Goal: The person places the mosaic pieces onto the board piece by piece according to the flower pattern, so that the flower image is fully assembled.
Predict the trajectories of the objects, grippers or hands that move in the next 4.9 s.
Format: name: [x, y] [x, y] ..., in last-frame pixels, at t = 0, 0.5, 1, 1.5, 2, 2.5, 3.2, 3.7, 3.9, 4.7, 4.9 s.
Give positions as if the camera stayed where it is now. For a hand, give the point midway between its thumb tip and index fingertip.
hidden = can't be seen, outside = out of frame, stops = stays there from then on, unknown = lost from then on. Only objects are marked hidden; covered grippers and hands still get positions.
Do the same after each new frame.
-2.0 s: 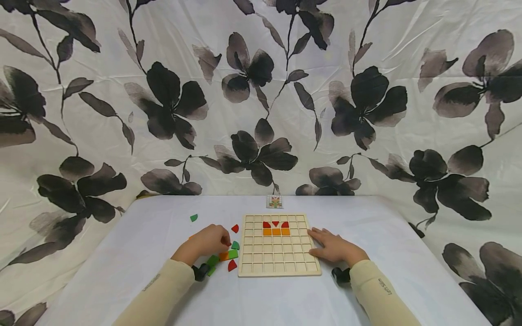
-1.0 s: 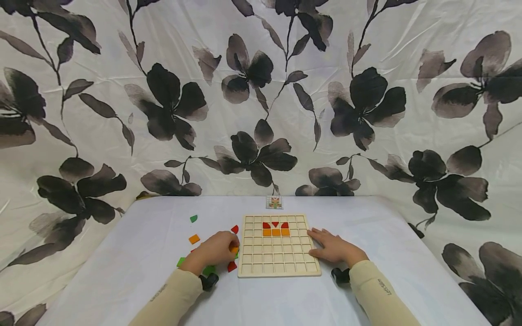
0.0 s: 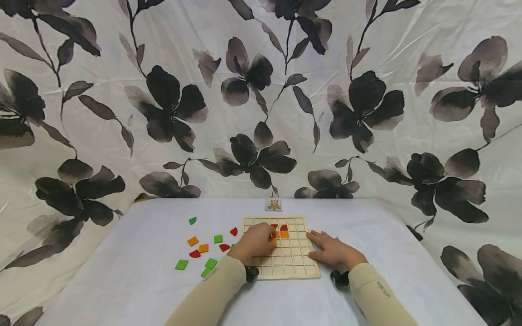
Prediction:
teal quarter-circle tile: [234, 248] [234, 248] [234, 248] [234, 248] [234, 248] [234, 248] [237, 246] [251, 243] [259, 240] [268, 243] [268, 243]
left hand: [267, 240] [272, 240] [271, 244] [268, 242] [245, 239] [227, 246] [232, 242] [245, 240] [254, 236] [260, 242] [260, 240]

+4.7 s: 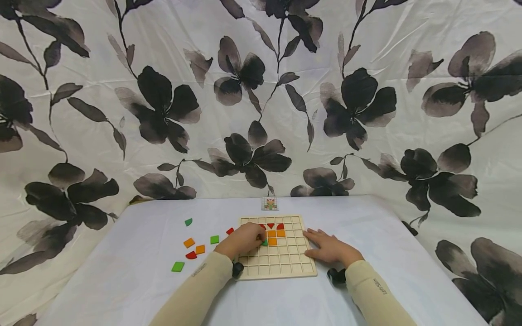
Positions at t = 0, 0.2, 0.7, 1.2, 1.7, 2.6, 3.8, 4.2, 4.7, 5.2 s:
teal quarter-circle tile: [188, 222] [188, 222] [188, 222] [188, 222] [188, 222] [188, 222] [190, 220] [190, 222] [201, 220] [226, 221]
left hand: [256, 241] [257, 240] [260, 243] [257, 243] [257, 241] [223, 227] [183, 222] [184, 224] [196, 222] [220, 222]

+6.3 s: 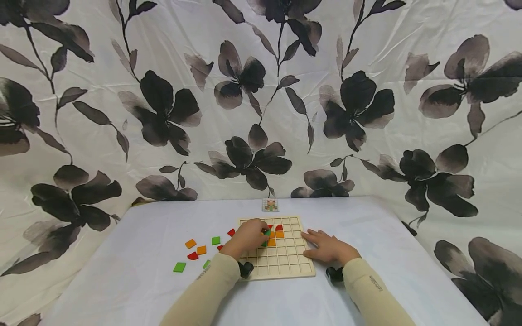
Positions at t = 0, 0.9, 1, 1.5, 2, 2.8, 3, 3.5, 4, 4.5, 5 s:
teal quarter-circle tile: [268, 233] [283, 240] stops
green square tile: [229, 258] [229, 258] [229, 258] [229, 258] [229, 258] [229, 258] [229, 258] [229, 258] [229, 257] [229, 255] [241, 252]
left hand: [262, 233] [274, 243] [274, 244] [273, 243] [273, 242] [259, 236] [248, 233] [226, 249] [224, 257] [223, 256] [237, 254]

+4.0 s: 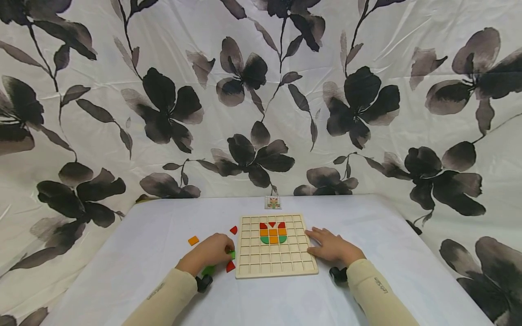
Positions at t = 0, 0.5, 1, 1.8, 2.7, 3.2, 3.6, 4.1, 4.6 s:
green square tile: [231, 254] [231, 252] [243, 250] [267, 247] [276, 248] stops
left hand: [226, 254] [225, 253] [239, 252] [263, 247] [268, 250] [265, 250] [260, 247] [232, 236] [213, 235]

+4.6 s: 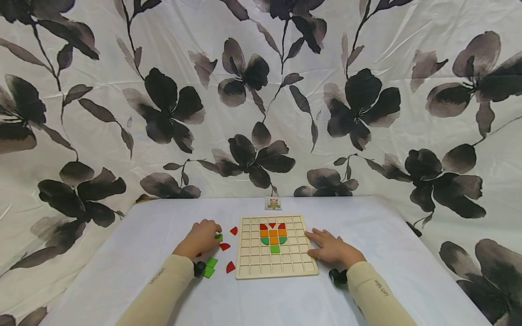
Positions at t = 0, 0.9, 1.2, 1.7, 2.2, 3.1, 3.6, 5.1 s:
green square tile: [219, 237] [224, 236] [232, 239] [250, 244] [264, 247] [266, 249] [266, 249] [255, 251]
left hand: [213, 236] [219, 237] [228, 240] [247, 245] [258, 247] [260, 249] [259, 245] [230, 256]

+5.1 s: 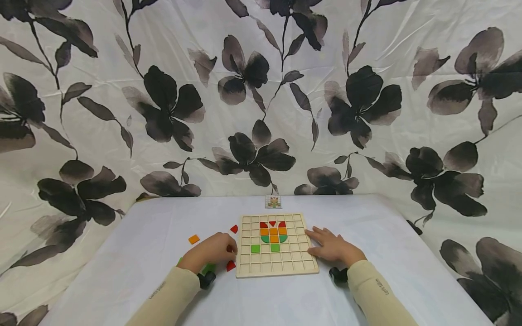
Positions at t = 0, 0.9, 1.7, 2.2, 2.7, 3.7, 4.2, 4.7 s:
red quarter-circle tile: [231, 265] [234, 260] [261, 245] [267, 246] stops
left hand: [230, 255] [229, 261] [254, 242] [260, 242] [260, 244] [261, 244] [261, 246] [241, 236]

